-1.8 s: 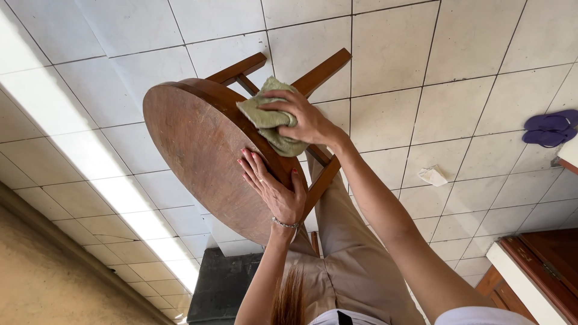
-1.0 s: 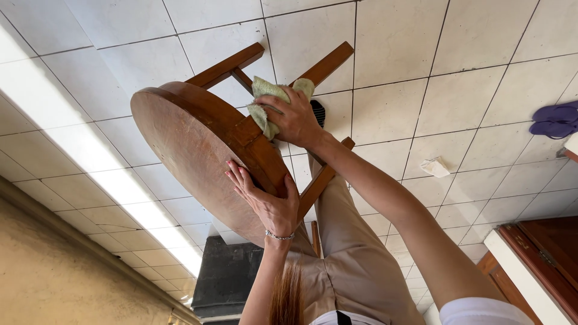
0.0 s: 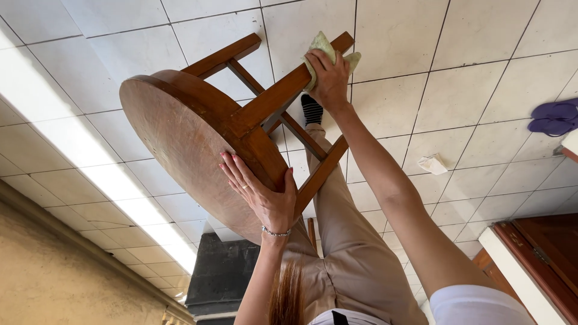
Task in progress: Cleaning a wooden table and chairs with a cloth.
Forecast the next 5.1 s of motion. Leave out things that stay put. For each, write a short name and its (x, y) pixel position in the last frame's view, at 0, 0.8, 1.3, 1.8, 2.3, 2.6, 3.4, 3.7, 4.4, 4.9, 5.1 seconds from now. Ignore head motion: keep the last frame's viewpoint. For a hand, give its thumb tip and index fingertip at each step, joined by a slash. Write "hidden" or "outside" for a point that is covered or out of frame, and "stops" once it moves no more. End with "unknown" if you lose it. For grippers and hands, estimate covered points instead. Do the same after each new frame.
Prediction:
round wooden table: (206, 153) (217, 155) (211, 177) (212, 199) (214, 212) (232, 201) (308, 154) (320, 153) (338, 145) (340, 147) (334, 145)
light green cloth: (327, 60) (340, 65) (274, 119) (310, 179) (309, 193) (343, 233) (437, 162) (451, 157) (463, 148) (454, 147) (448, 128)
left hand: (291, 169)/(232, 157) (292, 177)/(234, 154) (297, 185)/(244, 162) (294, 219)/(255, 193) (281, 241)/(247, 218) (315, 231)/(297, 211) (222, 162)/(211, 157) (231, 165)/(218, 163) (253, 167)/(235, 165) (221, 163)/(247, 151) (228, 156)/(248, 149)
right hand: (297, 88)/(306, 59) (318, 102)/(315, 65) (235, 110)/(249, 78) (287, 204)/(304, 171) (288, 208)/(308, 170) (323, 240)/(342, 203) (419, 158)/(427, 147) (435, 144)/(444, 139) (449, 127)/(460, 124) (445, 125)/(465, 122) (429, 122)/(467, 110)

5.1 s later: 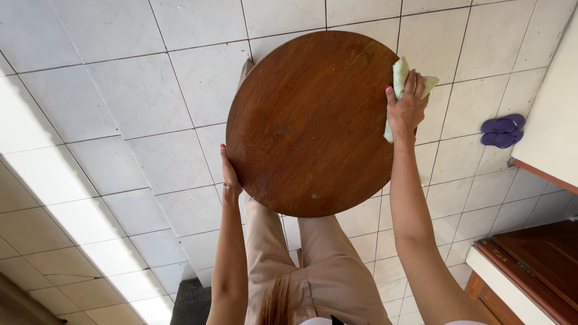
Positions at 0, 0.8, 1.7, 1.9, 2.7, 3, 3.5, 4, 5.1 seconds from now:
round wooden table: (314, 123) (362, 127) (365, 138) (369, 130) (371, 158) (367, 157) (366, 162) (361, 159) (346, 142)
light green cloth: (403, 90) (311, 132) (323, 125) (322, 148) (328, 131) (324, 141) (297, 140) (297, 142) (287, 133)
left hand: (220, 147)/(237, 146) (301, 160)/(298, 168) (340, 188)/(311, 175) (336, 188)/(318, 172) (337, 210)/(302, 180) (332, 217)/(300, 185) (340, 215)/(309, 187) (337, 219)/(308, 183) (338, 211)/(308, 168)
right hand: (387, 88)/(413, 72) (299, 157)/(300, 137) (307, 120)/(316, 109) (302, 170)/(307, 156) (314, 150)/(319, 121) (315, 165)/(313, 128) (289, 141)/(280, 126) (293, 145)/(281, 130) (284, 143)/(271, 132)

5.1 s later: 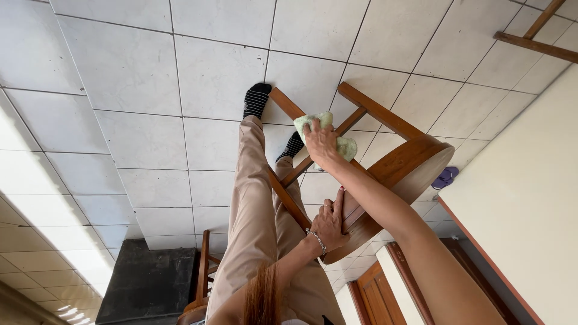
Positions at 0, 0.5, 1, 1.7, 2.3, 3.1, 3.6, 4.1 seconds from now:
round wooden table: (384, 181) (391, 185) (385, 200) (388, 198) (391, 197) (382, 187) stops
light green cloth: (323, 135) (314, 123) (373, 155) (403, 137) (409, 135) (418, 116) (337, 157) (314, 180)
left hand: (349, 237)/(338, 187) (351, 237)/(340, 185) (350, 238)/(337, 186) (355, 233)/(335, 181) (359, 221)/(346, 180) (350, 207)/(330, 171) (344, 202)/(327, 175) (329, 215)/(319, 191)
right hand: (317, 144)/(308, 126) (310, 127)/(298, 114) (369, 165)/(381, 147) (397, 140)/(409, 130) (411, 133)/(418, 127) (420, 106)/(427, 108) (315, 171)/(331, 156) (304, 197)/(312, 183)

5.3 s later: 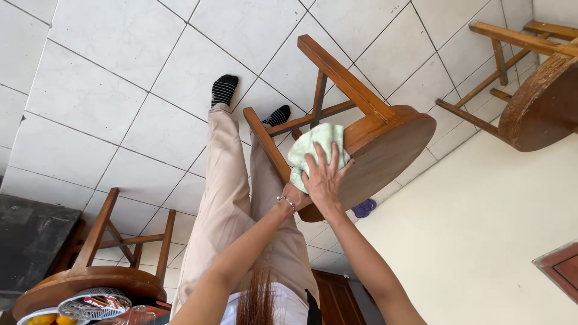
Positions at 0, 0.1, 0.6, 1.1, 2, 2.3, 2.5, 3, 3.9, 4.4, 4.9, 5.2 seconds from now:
round wooden table: (368, 153) (370, 153) (375, 145) (374, 124) (355, 126) (344, 125) (344, 136) (347, 128) (329, 120) (317, 153) (333, 178) (341, 187)
light green cloth: (316, 152) (323, 149) (325, 141) (334, 98) (300, 116) (265, 141) (282, 136) (288, 142) (267, 152) (263, 149) (256, 114) (274, 166)
left hand: (320, 196)/(315, 174) (324, 194)/(318, 168) (328, 184)/(314, 162) (306, 159)/(297, 124) (321, 121)/(310, 81) (307, 118)/(299, 71) (307, 128)/(300, 81) (306, 127)/(302, 81) (306, 130)/(298, 82) (313, 139)/(311, 94) (334, 164)/(336, 121) (337, 187)/(342, 139)
right hand: (306, 173)/(310, 156) (312, 168)/(316, 152) (311, 164)/(314, 142) (311, 119)/(319, 96) (272, 123)/(274, 114) (254, 148)/(251, 136) (259, 135)/(262, 124) (270, 144)/(272, 135) (270, 142)/(271, 160) (269, 137)/(271, 158) (263, 128)/(269, 150) (265, 127)/(272, 148)

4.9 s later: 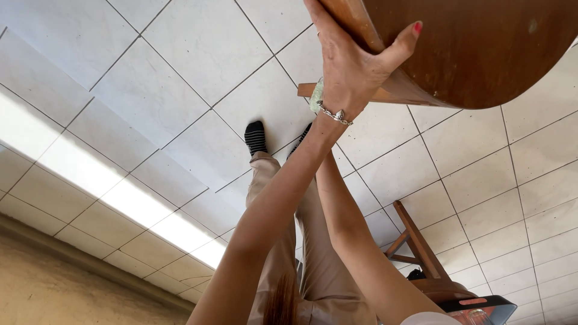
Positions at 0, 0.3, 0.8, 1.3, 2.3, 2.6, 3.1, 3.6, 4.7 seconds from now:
round wooden table: (452, 45) (488, 38) (490, 32) (418, 36) outside outside (308, 5) (316, 8) (295, 27)
light green cloth: (317, 96) (405, 112) (331, 98) (355, 106) (376, 109) (369, 119) (369, 125) (400, 116) (356, 105)
left hand: (414, 30)/outside (469, 52)/outside (505, 41)/outside (384, 44)/(299, 4) (301, 105)/(280, 95) (278, 108)/(266, 96) (268, 118)/(260, 109) (274, 122)/(269, 117) (380, 57)/(383, 29)
right hand: (339, 96)/(379, 105) (341, 94)/(380, 99) (334, 93)/(370, 94) (332, 89)/(368, 91) (372, 105)/(376, 101) (361, 116)/(370, 111) (361, 122)/(369, 116) (391, 112)/(395, 108) (350, 103)/(362, 98)

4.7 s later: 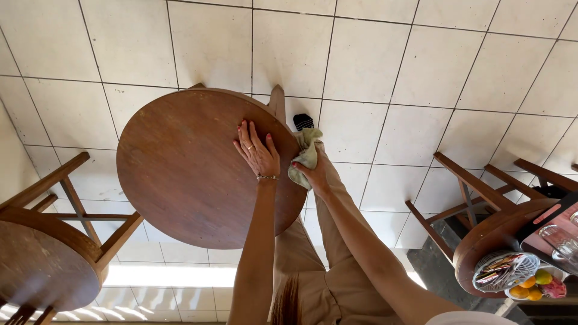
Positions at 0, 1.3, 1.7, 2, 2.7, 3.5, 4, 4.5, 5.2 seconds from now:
round wooden table: (211, 168) (210, 167) (213, 162) (230, 137) (258, 69) (296, 11) (292, 11) (290, 17) (295, 0)
light green cloth: (306, 155) (221, 100) (260, 100) (249, 64) (239, 53) outside (331, 86) outside outside
left hand: (269, 134)/(251, 122) (267, 148)/(247, 138) (278, 145)/(258, 133) (295, 119)/(273, 109) (251, 111)/(228, 115) (240, 113)/(243, 103) (236, 89)/(230, 92) (225, 100)/(229, 102) (217, 88)/(238, 94)
right hand: (294, 164)/(312, 142) (223, 129)/(227, 94) (252, 126)/(263, 95) (261, 100)/(250, 58) (255, 89)/(225, 59) (231, 35)/outside (357, 103)/(323, 100) outside outside

